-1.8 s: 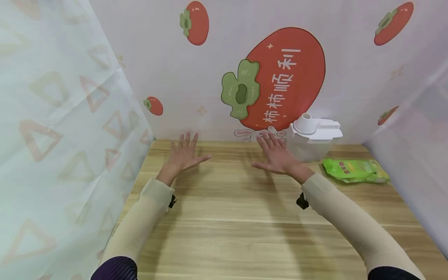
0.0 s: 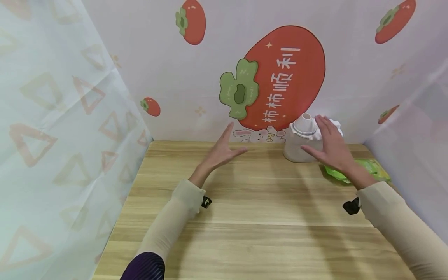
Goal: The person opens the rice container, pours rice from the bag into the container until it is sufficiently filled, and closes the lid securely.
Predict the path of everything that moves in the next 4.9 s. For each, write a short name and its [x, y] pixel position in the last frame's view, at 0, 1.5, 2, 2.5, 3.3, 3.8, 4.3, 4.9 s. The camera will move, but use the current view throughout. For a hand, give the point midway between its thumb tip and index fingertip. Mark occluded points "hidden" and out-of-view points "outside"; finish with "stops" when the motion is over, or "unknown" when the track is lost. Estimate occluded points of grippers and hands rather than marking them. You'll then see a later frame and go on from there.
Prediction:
white lidded rice container: [309, 139] [309, 139] [310, 137] [311, 137] [311, 136] [310, 137] [302, 136] [285, 138]
right hand: [310, 132] [339, 130] [329, 131] [327, 134] [326, 134] [325, 134] [317, 134] [298, 133]

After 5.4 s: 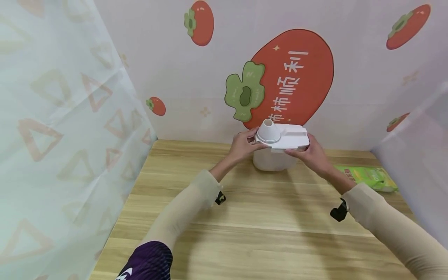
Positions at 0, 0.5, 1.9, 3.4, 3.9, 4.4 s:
white lidded rice container: [278, 145] [265, 149] [250, 157] stops
left hand: [264, 136] [250, 140] [232, 149] [237, 147] stops
right hand: [291, 140] [278, 144] [262, 153] [277, 153] stops

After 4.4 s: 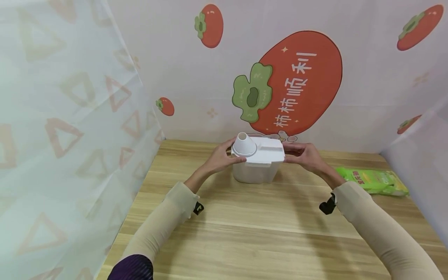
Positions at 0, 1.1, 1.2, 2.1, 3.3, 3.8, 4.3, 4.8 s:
left hand: [243, 147] [243, 147] [243, 147] [243, 147] [245, 148] [243, 143] [242, 138] [241, 134]
right hand: [282, 153] [287, 152] [289, 151] [290, 149] [270, 141] [271, 141] [270, 141] [269, 150]

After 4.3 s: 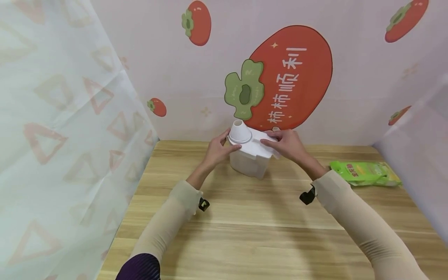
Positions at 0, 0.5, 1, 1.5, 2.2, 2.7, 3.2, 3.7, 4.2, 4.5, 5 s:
left hand: [236, 136] [235, 133] [237, 134] [244, 142] [244, 144] [239, 143] stops
right hand: [263, 138] [263, 148] [262, 143] [267, 146] [263, 150] [256, 153] [252, 155] [253, 155] [264, 148] [266, 147] [262, 145]

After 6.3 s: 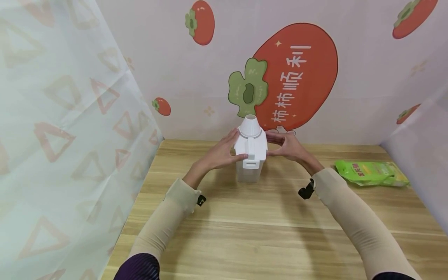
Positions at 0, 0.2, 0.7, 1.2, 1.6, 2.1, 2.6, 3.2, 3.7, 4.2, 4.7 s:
right hand: [265, 143] [265, 143] [265, 143] [267, 142] [269, 143] [270, 141] [270, 141] [270, 142] [269, 131] [260, 128] [258, 130]

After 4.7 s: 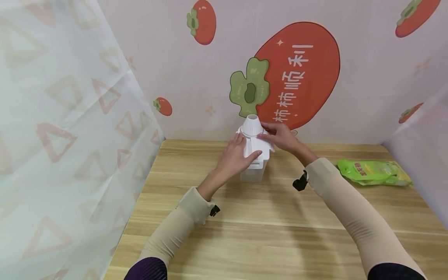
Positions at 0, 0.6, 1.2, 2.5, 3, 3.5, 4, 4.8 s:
left hand: [252, 143] [251, 142] [251, 142] [251, 143] [246, 138] [243, 134] [250, 138] [249, 137]
right hand: [259, 129] [262, 130] [267, 132] [264, 128] [266, 130] [268, 134] [272, 134] [268, 137]

